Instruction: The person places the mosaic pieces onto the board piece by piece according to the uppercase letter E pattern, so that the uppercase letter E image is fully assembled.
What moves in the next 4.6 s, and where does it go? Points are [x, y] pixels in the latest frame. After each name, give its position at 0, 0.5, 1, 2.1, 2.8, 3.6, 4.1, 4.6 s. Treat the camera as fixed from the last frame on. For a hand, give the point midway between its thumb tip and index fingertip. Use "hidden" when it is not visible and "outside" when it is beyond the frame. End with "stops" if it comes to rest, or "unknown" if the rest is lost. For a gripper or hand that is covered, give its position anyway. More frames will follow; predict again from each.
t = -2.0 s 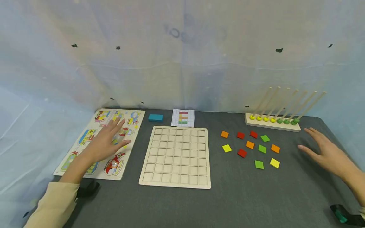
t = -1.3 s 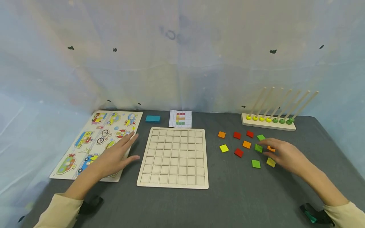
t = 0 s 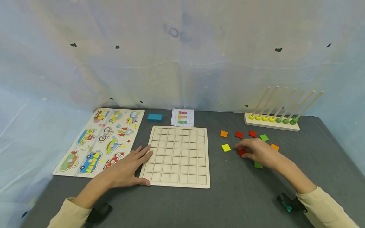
red square tile: [241, 153] [241, 156] [226, 144] [186, 138] [170, 137] stops
right hand: [236, 153] [236, 152] [222, 142] [181, 135] [165, 133] [177, 132] [214, 130] [236, 131]

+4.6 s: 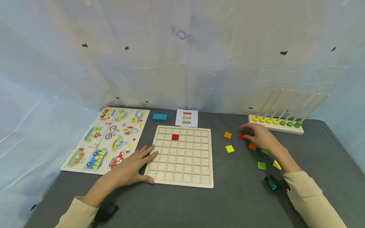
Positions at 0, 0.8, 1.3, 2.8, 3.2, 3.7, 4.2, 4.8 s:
red square tile: [242, 136] [242, 138] [240, 138] [196, 134] [184, 135] [183, 138] stops
right hand: [240, 133] [239, 136] [236, 136] [190, 131] [178, 133] [177, 134] [180, 137] [220, 133]

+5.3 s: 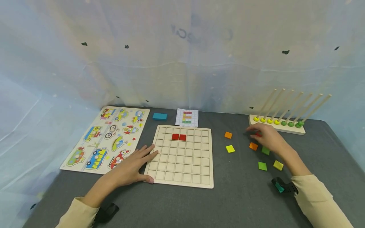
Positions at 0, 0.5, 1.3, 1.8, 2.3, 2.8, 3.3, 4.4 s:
red square tile: [258, 134] [257, 136] [250, 135] [231, 130] [213, 131] [195, 134] [190, 138] [190, 138]
right hand: [247, 134] [254, 134] [245, 131] [227, 127] [207, 128] [190, 132] [184, 135] [216, 140]

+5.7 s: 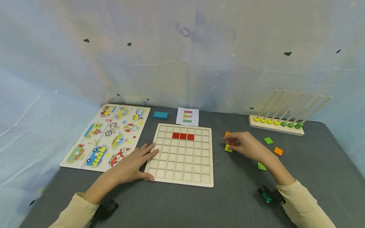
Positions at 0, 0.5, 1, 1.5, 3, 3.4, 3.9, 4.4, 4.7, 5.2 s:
yellow square tile: [228, 148] [217, 147] [200, 144] [184, 142] [174, 142] stops
right hand: [224, 145] [212, 143] [194, 139] [180, 138] [169, 139] [172, 140] [202, 131] [222, 131] [225, 134] [223, 137]

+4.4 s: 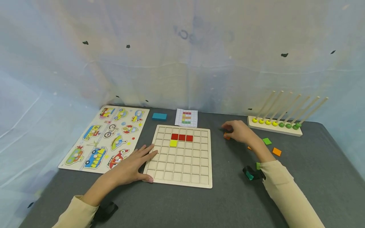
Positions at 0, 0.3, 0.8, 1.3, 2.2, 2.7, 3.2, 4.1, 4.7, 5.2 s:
orange square tile: [227, 137] [227, 137] [227, 141] [216, 142] [186, 146] [173, 150] stops
right hand: [221, 132] [224, 135] [222, 138] [210, 139] [178, 145] [167, 147] [165, 148] [198, 142] [241, 143] [247, 147]

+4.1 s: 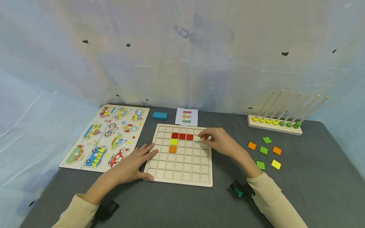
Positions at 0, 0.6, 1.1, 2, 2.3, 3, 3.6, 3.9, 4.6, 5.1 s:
orange square tile: [252, 146] [252, 146] [251, 146] [236, 144] [227, 143] [203, 148] [182, 150] stops
right hand: [198, 140] [241, 142] [247, 146] [232, 140] [223, 139] [197, 146] [176, 147] [175, 147] [179, 146] [216, 142]

